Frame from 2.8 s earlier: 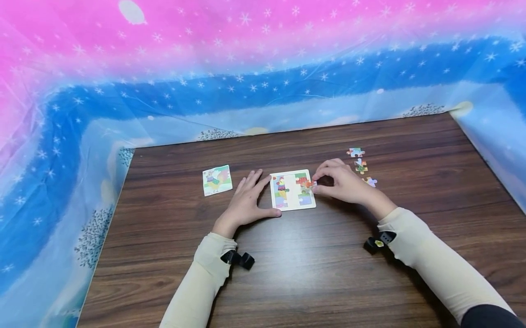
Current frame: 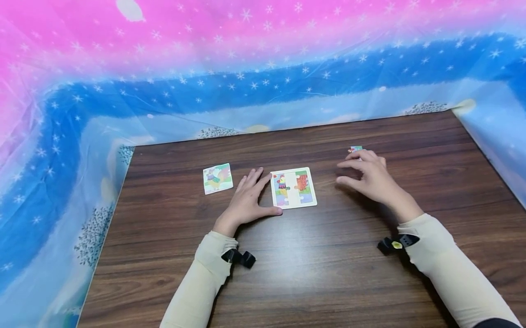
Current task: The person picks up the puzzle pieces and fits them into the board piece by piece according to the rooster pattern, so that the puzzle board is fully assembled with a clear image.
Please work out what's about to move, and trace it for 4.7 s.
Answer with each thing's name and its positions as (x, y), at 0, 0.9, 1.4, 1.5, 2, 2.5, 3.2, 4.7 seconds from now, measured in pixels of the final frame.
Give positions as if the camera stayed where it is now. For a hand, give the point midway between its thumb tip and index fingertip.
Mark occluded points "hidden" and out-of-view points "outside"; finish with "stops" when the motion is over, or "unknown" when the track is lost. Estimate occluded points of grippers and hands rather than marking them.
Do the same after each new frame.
yellow and purple puzzle piece: hidden (369, 182) (351, 185) (340, 185) (295, 195) stops
right hand: (330, 174) (364, 181) (346, 185) (335, 186) (294, 195) (292, 195) (290, 199) (354, 151)

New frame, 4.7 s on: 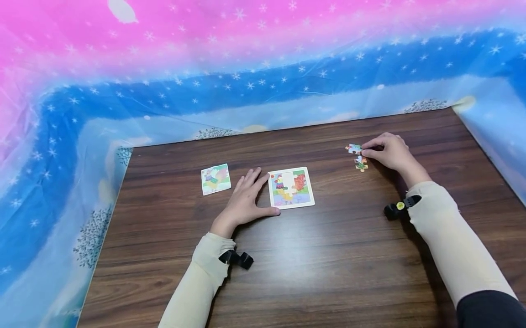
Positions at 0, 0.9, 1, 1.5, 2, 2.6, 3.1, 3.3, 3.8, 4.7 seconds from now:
light blue puzzle piece: (354, 149) (353, 150) (352, 150) (323, 156) (291, 174) stops
right hand: (352, 150) (352, 151) (352, 150) (324, 157) (291, 172) (289, 175) (284, 176) (282, 179) (293, 169) (351, 166)

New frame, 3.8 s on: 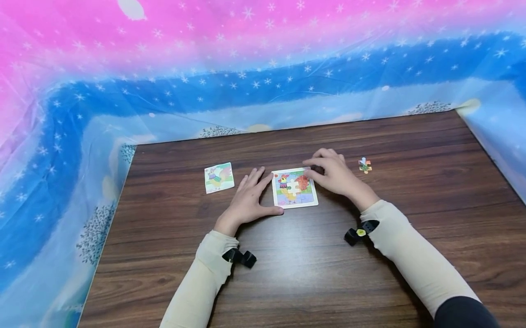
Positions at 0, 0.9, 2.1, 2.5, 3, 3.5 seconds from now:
green multicolored puzzle piece: (365, 165) (365, 165) (293, 189) stops
right hand: (297, 169) (354, 167) (285, 188) (285, 187) (285, 185) (298, 178)

